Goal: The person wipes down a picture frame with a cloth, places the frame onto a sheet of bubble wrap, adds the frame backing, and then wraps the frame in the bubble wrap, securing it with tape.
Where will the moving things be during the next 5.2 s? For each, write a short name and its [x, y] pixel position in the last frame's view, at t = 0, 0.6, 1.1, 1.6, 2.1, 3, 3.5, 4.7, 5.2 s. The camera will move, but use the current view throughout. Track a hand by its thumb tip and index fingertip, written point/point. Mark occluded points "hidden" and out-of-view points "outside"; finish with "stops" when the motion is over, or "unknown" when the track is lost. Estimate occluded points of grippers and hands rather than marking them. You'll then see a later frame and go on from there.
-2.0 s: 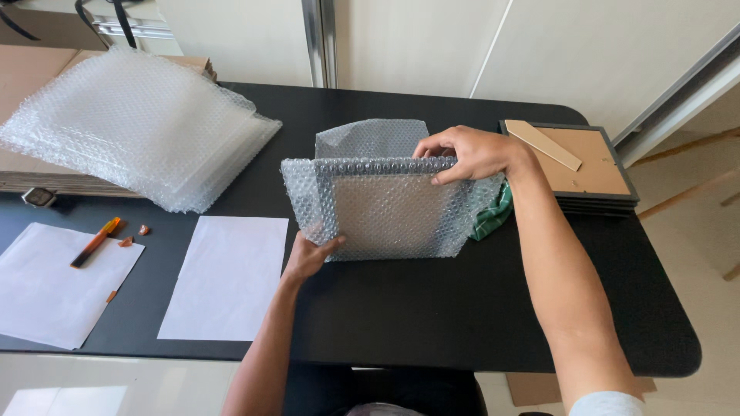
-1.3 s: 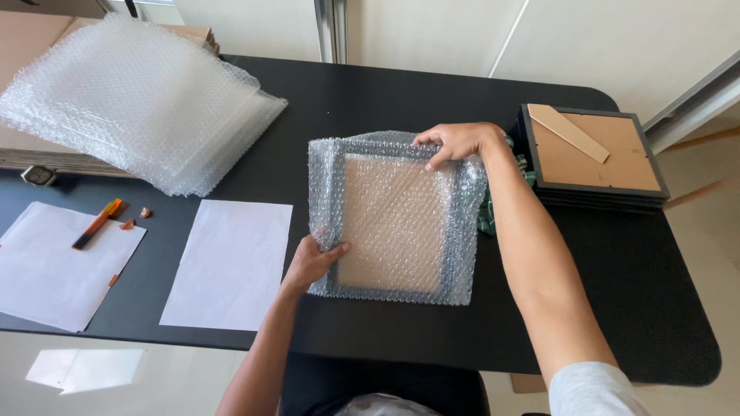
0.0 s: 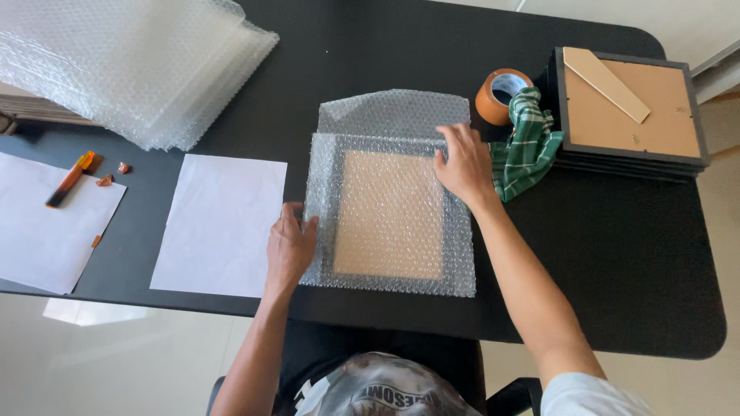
bubble wrap sheet: [391, 196] [393, 196] [394, 197] [391, 192] [394, 200] [390, 199] [392, 198] [387, 219] [389, 219]
left hand: [313, 222]/[301, 208] [330, 197]/[323, 202] [328, 196]/[314, 190] [332, 181]/[327, 183] [332, 184]/[323, 158] [396, 116]/[389, 106] [398, 101]/[394, 94] [368, 195]/[367, 191] [366, 201]/[367, 199]
right hand: [439, 151]/[437, 132] [450, 193]/[462, 186] [462, 196]/[462, 190] [460, 194]/[459, 183] [462, 193]/[458, 179] [389, 146]/[396, 140] [385, 132]/[396, 142] [431, 193]/[426, 188] [421, 212]/[427, 190]

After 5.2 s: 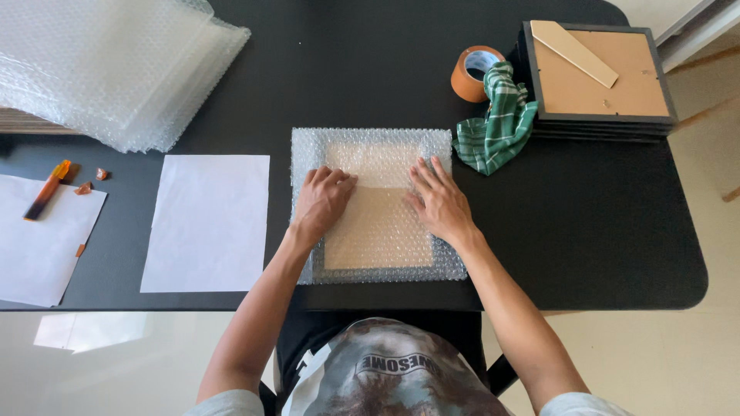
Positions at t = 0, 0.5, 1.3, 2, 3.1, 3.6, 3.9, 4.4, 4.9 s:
green plaid cloth: [496, 122] [496, 122] [496, 122] [495, 117] [523, 214] [542, 214] [558, 221] stops
roll of brown packing tape: [478, 74] [478, 74] [478, 74] [478, 74] [478, 74] [478, 74] [478, 74] [478, 74] [440, 85]
left hand: [352, 188]/[353, 186] [356, 194]/[358, 189] [360, 197]/[359, 188] [359, 197]/[365, 187] [362, 193]/[363, 189] [364, 192]/[366, 191] [362, 194]/[367, 191] [395, 189]/[382, 181] [382, 187]/[380, 183]
right hand: [406, 194]/[410, 172] [362, 221]/[372, 190] [363, 216]/[370, 193] [483, 168]/[480, 158] [491, 187]/[510, 140] [581, 223]/[570, 208] [540, 203]/[542, 172] [470, 109]/[482, 82] [448, 112]/[448, 102]

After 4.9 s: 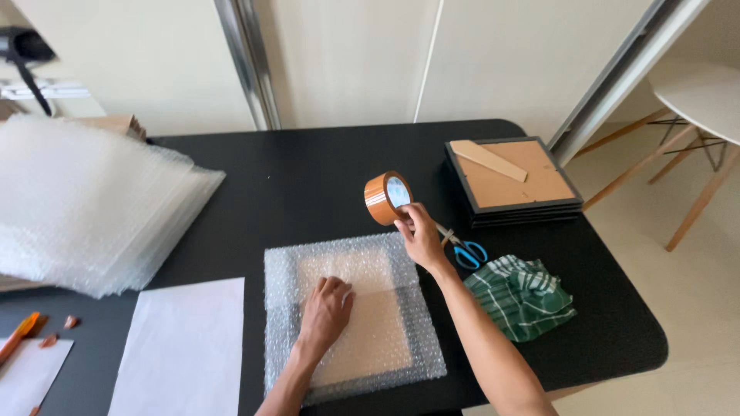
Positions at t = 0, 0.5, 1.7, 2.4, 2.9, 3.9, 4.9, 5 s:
roll of brown packing tape: [388, 198] [360, 264] stops
left hand: [352, 293]/[349, 289] [332, 301]/[331, 285] [358, 288]/[346, 266] stops
right hand: [397, 221]/[396, 212] [364, 297]/[368, 287] [367, 297]/[373, 265] [371, 279]/[370, 271] [370, 276]/[369, 274] [369, 276]/[376, 276] [369, 275]/[370, 270] [367, 273]/[370, 271]

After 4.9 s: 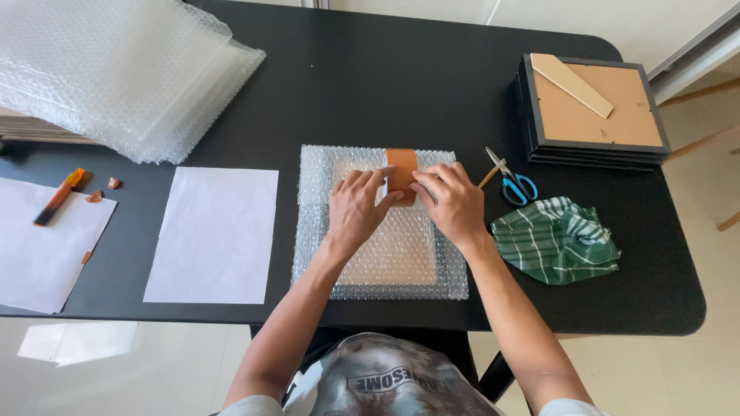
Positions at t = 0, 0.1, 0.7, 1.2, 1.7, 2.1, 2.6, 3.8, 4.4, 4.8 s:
left hand: [398, 197]/[391, 172] [399, 197]/[392, 172] [399, 195]/[392, 171] [399, 193]/[393, 171] [396, 191]/[392, 177] [391, 181]/[392, 173] [391, 177]/[396, 172] [392, 166]/[391, 158] [400, 183]/[393, 155] [399, 182]/[395, 164]
right hand: [413, 185]/[416, 180] [413, 182]/[416, 181] [409, 184]/[415, 186] [410, 184]/[412, 184] [411, 180]/[413, 182] [408, 184]/[415, 179] [411, 177]/[415, 177] [408, 174]/[422, 143] [407, 167]/[406, 168] [407, 167]/[408, 172]

